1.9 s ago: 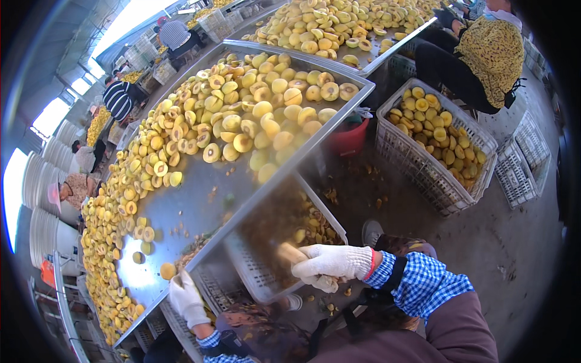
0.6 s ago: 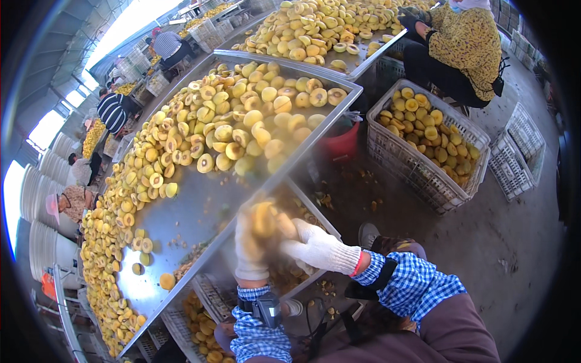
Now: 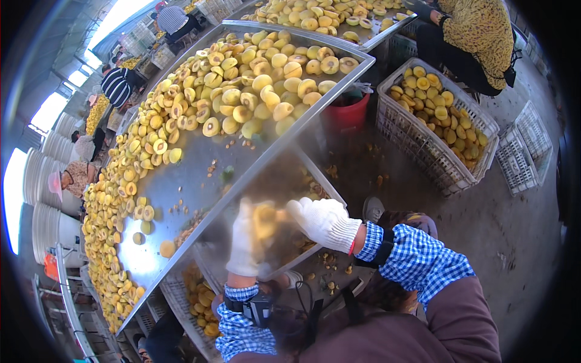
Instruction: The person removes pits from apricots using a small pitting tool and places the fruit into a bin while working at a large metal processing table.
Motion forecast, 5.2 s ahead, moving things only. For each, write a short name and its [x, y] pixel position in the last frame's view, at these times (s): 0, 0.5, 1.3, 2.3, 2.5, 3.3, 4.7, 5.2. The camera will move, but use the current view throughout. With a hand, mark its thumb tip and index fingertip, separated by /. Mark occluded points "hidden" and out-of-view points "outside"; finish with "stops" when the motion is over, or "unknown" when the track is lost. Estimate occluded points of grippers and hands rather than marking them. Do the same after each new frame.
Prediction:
wooden-handled pitting tool: [283, 215] [278, 228] [296, 211] [271, 230] [271, 235] [280, 228] [283, 213] [326, 174]
yellow apricot half: [264, 219] [251, 234] [258, 250] [257, 221] [258, 221] [269, 213] hidden hidden
yellow apricot half: [283, 111] [283, 111] [283, 111] [283, 111] [283, 111] [283, 111] [283, 111] [270, 96]
left hand: [239, 198]/[272, 205] [246, 232]/[237, 207] [239, 227]/[257, 223] [231, 214]/[246, 202] [229, 207]/[254, 201] [244, 191]/[267, 194] [175, 286]/[161, 285] [295, 110]/[277, 104]
right hand: [300, 221]/[298, 210] [291, 238]/[291, 224] [304, 219]/[304, 213] [278, 247]/[284, 239] [277, 252]/[281, 252] [282, 247]/[288, 253] [284, 235]/[290, 235] [317, 193]/[320, 188]

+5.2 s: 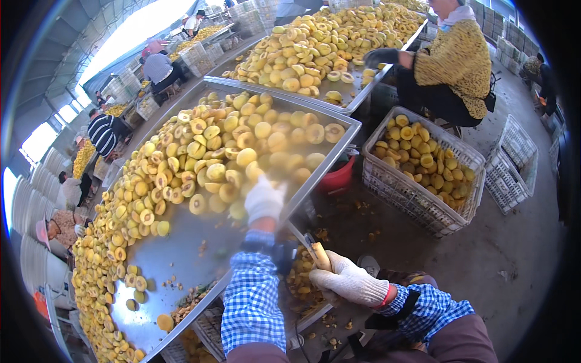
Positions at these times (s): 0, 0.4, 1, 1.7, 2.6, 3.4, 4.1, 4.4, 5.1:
wooden-handled pitting tool: [319, 255] [301, 269] [280, 299] [279, 311] [280, 295] [276, 313] [281, 315] [281, 317] [287, 306]
yellow apricot half: [255, 172] [258, 252] [256, 310] [265, 327] [253, 328] [260, 311] [266, 305] [268, 307] [250, 309]
left hand: [281, 185]/[262, 178] [238, 246]/[253, 234] [261, 315]/[253, 283] [245, 316]/[274, 304] [228, 316]/[255, 302] [228, 304]/[256, 289] [234, 289]/[269, 282] [236, 290]/[270, 286] [236, 301]/[253, 287]
right hand: [311, 276]/[314, 268] [301, 292]/[301, 281] [289, 314]/[287, 293] [294, 318]/[295, 307] [286, 312]/[290, 295] [287, 327]/[288, 313] [285, 333]/[285, 330] [288, 335]/[291, 330] [289, 322]/[300, 320]

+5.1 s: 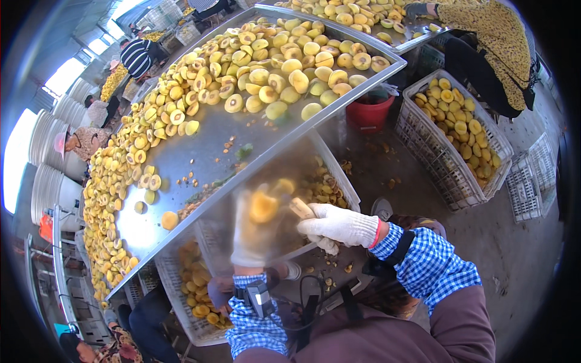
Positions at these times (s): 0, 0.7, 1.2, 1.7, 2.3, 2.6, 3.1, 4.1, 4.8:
wooden-handled pitting tool: [301, 210] [292, 217] [319, 194] [333, 99] [306, 65] [284, 143] [292, 206] [292, 214] [298, 206]
yellow apricot half: [262, 206] [260, 223] [161, 312] hidden hidden hidden hidden hidden hidden
yellow apricot half: hidden hidden hidden hidden [295, 83] [259, 155] [272, 190] [283, 193] [286, 185]
left hand: [250, 196]/[269, 187] [264, 218]/[262, 207] [164, 307]/[154, 302] [177, 221]/[167, 211] [258, 150]/[261, 140] [230, 155]/[253, 134] [245, 178]/[263, 172] [253, 176]/[280, 172] [270, 160]/[296, 164]
right hand: [299, 228]/[311, 230] [309, 221]/[308, 213] [323, 209]/[326, 192] [325, 115]/[336, 104] [301, 79]/[304, 82] [271, 161]/[277, 152] [287, 224]/[290, 222] [293, 231]/[299, 228] [299, 228]/[302, 236]

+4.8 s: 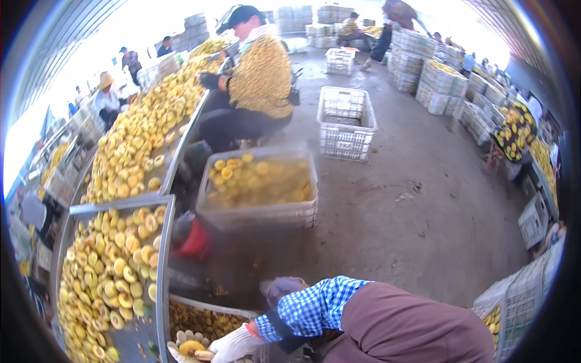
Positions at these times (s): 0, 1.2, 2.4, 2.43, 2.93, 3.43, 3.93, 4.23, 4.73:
wooden-handled pitting tool: [203, 355] hidden [141, 309] [143, 307] [200, 350] [203, 343] [201, 324] [210, 356] [215, 358]
yellow apricot half: hidden hidden [164, 331] [164, 335] [186, 356] [193, 358] outside outside [197, 360]
left hand: [167, 343]/[181, 331] outside [142, 335]/[154, 318] [144, 339]/[153, 319] [162, 362]/[171, 344] [165, 358]/[183, 346] outside/[182, 353] outside/[177, 353] [170, 362]/[186, 351]
right hand: outside [229, 359]/[235, 356] [154, 321]/[151, 307] [153, 321]/[153, 309] [214, 357]/[202, 344] [216, 339]/[206, 335] [212, 333]/[211, 323] outside/[222, 358] outside/[228, 360]

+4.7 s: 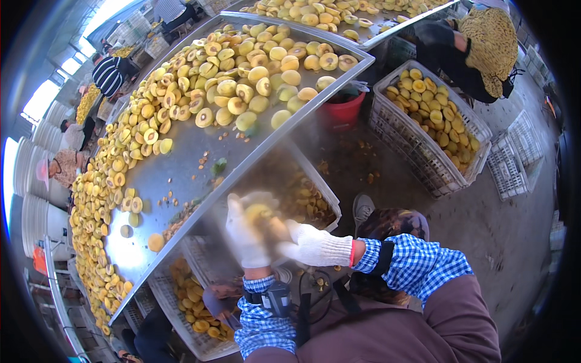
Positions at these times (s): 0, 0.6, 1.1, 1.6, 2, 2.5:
wooden-handled pitting tool: [278, 229] [240, 243] [217, 281] [226, 274] [242, 258] [249, 255]
yellow apricot half: [259, 216] [207, 228] [206, 244] [205, 260] [218, 248] [233, 239]
left hand: [228, 199]/[256, 198] [188, 230]/[206, 224] [159, 266]/[174, 257] [182, 264]/[192, 243] [193, 250]/[210, 235] [205, 240]/[227, 227]
right hand: [279, 248]/[286, 240] [249, 260]/[241, 252] [220, 293]/[218, 289] [243, 288]/[241, 283] [251, 276]/[250, 263] [259, 277]/[263, 278]

